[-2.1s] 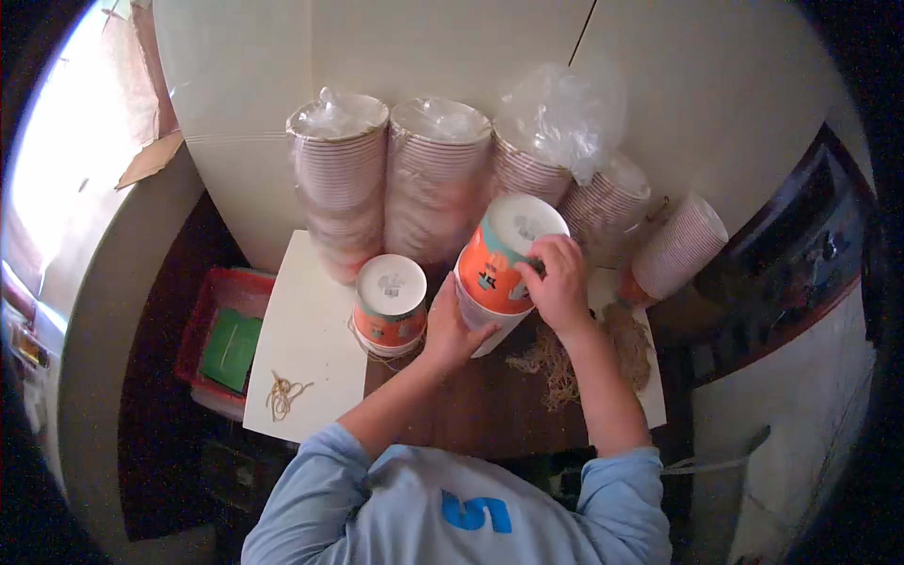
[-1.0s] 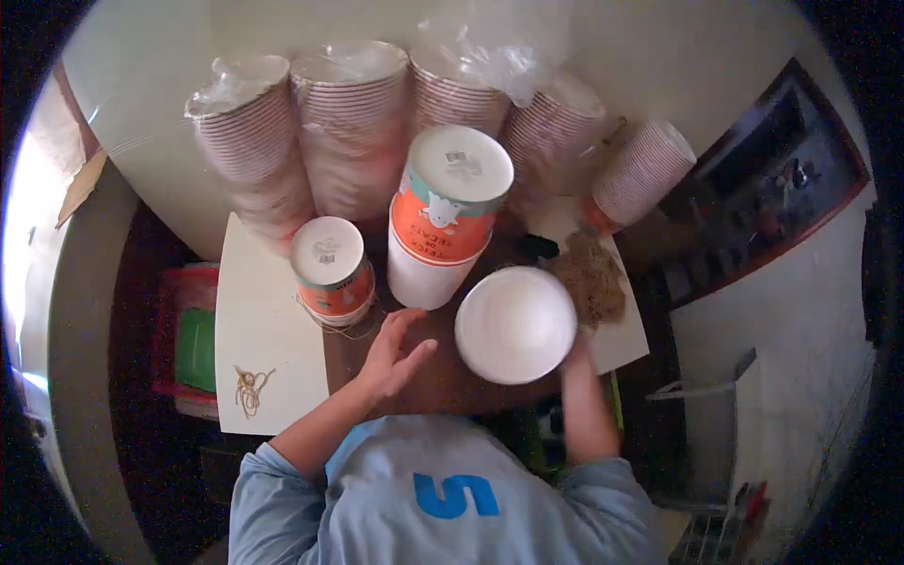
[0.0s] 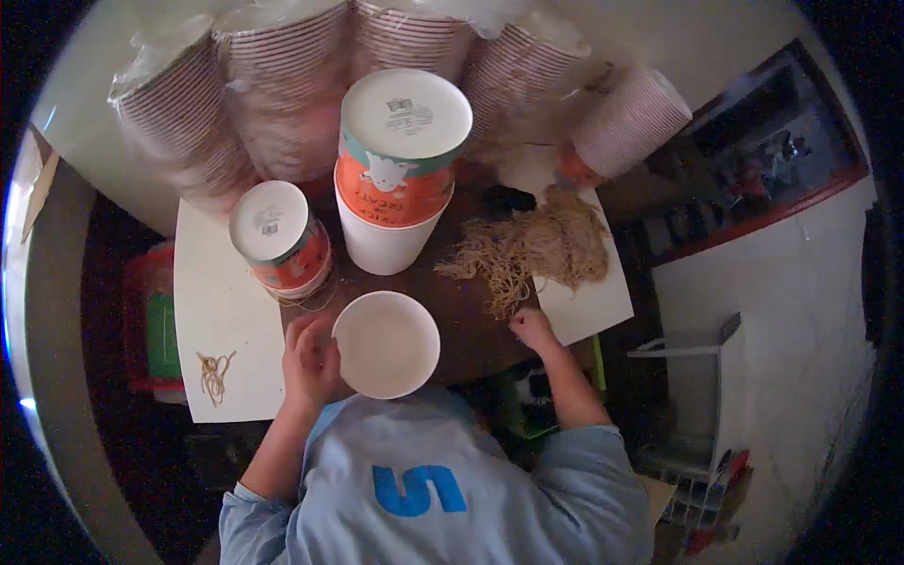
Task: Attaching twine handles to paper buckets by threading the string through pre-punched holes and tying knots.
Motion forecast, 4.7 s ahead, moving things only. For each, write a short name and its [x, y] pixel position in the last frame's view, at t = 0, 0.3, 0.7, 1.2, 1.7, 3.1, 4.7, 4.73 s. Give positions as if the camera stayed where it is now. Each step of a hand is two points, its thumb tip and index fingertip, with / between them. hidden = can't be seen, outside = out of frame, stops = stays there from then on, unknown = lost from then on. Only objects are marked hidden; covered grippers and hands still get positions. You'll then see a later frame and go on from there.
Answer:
piece of brown twine: [514, 307] [476, 317] [447, 325] [462, 343] [458, 339] [462, 289] [478, 317] [478, 317]
left hand: [335, 342]/[332, 319] [417, 375]/[419, 363] [422, 379]/[431, 379] [396, 391]/[403, 396] [392, 384]/[402, 389] [345, 336]/[354, 315] [353, 324]/[348, 321] [353, 325]/[347, 321]
right hand: [513, 322]/[517, 319] [464, 335]/[458, 341] [435, 356]/[431, 355] [413, 385]/[406, 376] [412, 383]/[410, 377] [436, 311]/[439, 309] [415, 325]/[420, 321] [415, 325]/[420, 322]

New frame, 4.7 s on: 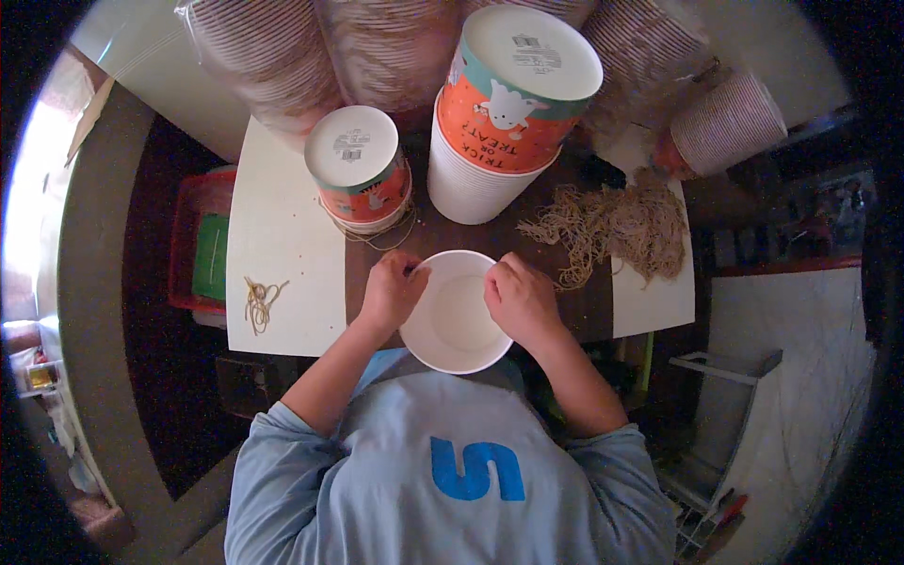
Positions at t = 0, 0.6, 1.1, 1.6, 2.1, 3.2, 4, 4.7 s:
orange paper bucket with white interior: [456, 311] [480, 299] [481, 299] [482, 299] [485, 296] [507, 256] stops
piece of brown twine: [557, 287] [518, 279] [514, 281] [506, 283] [498, 282] [445, 292] [452, 292] [452, 298]
left hand: [422, 271]/[417, 266] [420, 293]/[419, 279] [409, 285]/[418, 278] [413, 284]/[420, 276] [417, 289]/[422, 280] [432, 314]/[438, 318] [440, 321]/[452, 295] [441, 311]/[448, 315]
right hand: [490, 282]/[496, 280] [456, 285]/[460, 282] [443, 280]/[449, 283] [440, 280]/[446, 282] [435, 284]/[439, 282] [451, 339]/[452, 331] [451, 330]/[455, 325] [456, 312]/[458, 304]

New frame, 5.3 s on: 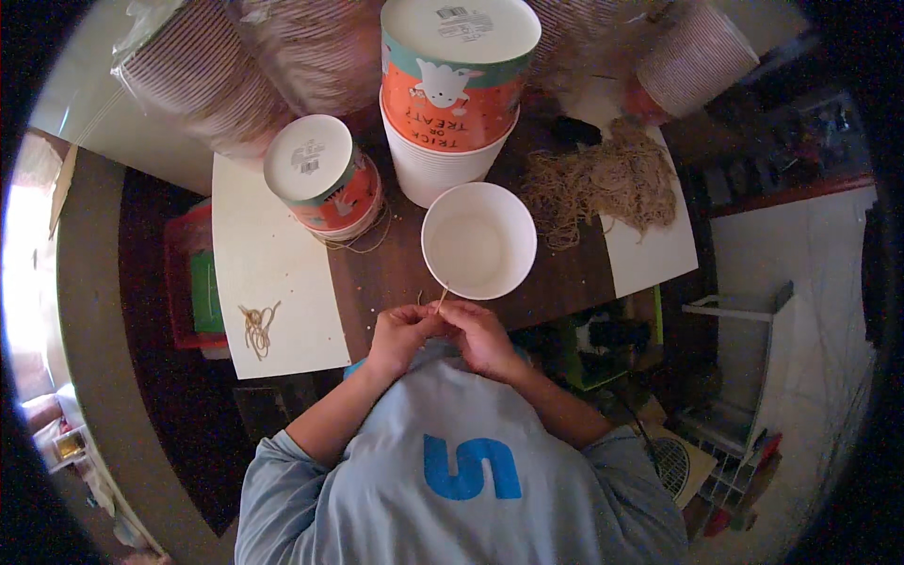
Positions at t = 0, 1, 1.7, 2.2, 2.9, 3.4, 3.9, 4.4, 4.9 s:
orange paper bucket with white interior: [477, 240] [477, 240] [477, 240] [469, 242] [471, 243] [484, 255] [462, 275] [456, 266] [456, 266]
piece of brown twine: [442, 297] [442, 298] [437, 297] [438, 302] [432, 334] [446, 330] [415, 320] [434, 284] [442, 308]
left hand: [435, 315]/[441, 317] [441, 323]/[433, 307] [420, 305]/[424, 307] [422, 310]/[429, 315] [423, 353]/[429, 354] [415, 368]/[424, 372] [340, 331]/[347, 339] [393, 285]/[412, 307] [399, 310]/[407, 317]
right hand: [447, 306]/[433, 306] [447, 302]/[439, 297] [449, 303]/[440, 302] [453, 302]/[449, 297] [443, 325]/[441, 318] [460, 317]/[458, 312] [503, 312]/[497, 299] [457, 270]/[453, 274] [475, 301]/[480, 301]

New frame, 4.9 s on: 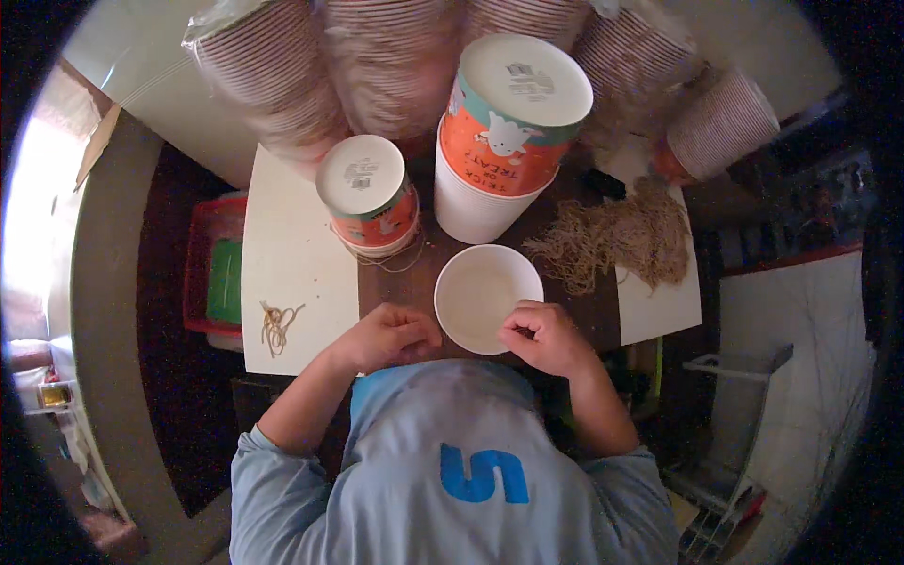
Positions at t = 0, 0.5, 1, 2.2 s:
piece of brown twine: [473, 335] [484, 323] [519, 320] [526, 321]
left hand: [434, 332]/[440, 339] [443, 340]/[453, 346] [460, 344]/[468, 350] [454, 339]/[458, 340]
right hand: [504, 332]/[509, 333] [527, 306]/[524, 314] [461, 357]/[452, 313] [474, 339]/[473, 332]

